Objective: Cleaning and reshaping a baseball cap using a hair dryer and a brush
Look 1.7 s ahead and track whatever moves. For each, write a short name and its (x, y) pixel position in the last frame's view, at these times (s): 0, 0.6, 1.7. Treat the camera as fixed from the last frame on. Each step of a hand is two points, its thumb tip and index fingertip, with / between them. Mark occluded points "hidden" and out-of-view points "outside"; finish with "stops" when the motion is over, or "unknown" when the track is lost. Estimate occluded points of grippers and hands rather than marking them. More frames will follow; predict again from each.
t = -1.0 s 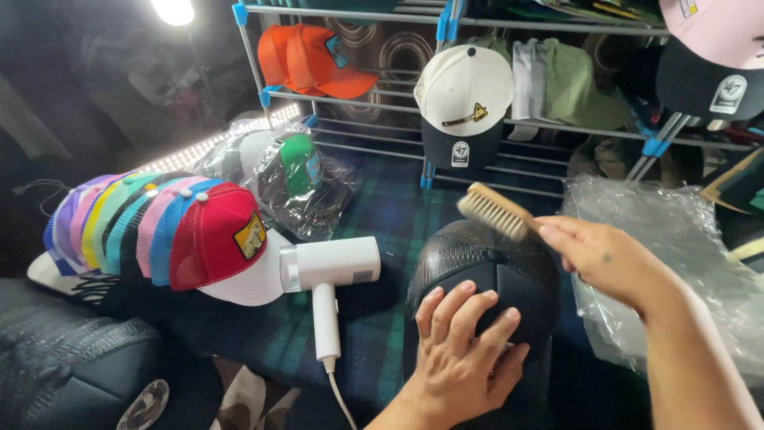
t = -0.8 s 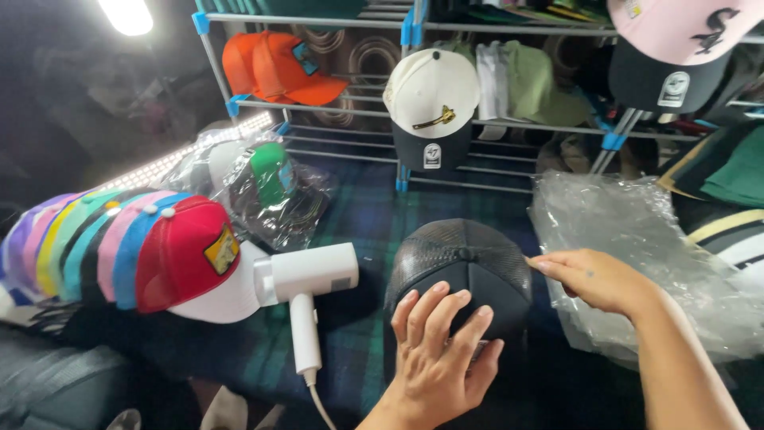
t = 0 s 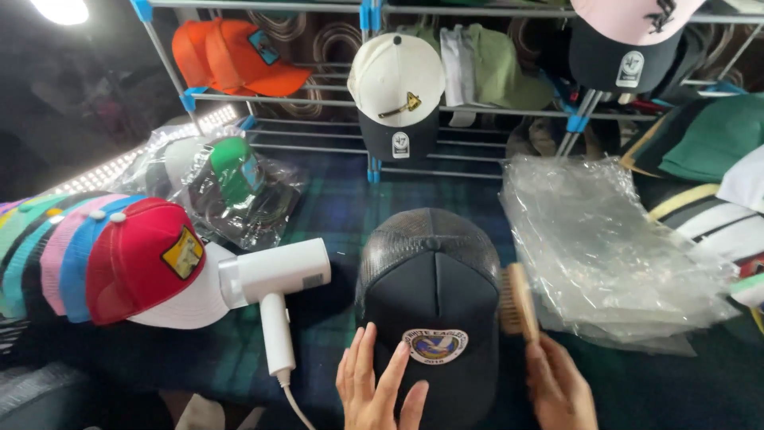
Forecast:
wooden cleaning brush: (521, 308) (485, 242) (449, 204)
left hand: (422, 378)/(405, 343) (388, 379)/(384, 361) (472, 316)/(457, 283)
right hand: (539, 345)/(532, 330) (532, 290)/(525, 270) (477, 211)/(466, 222)

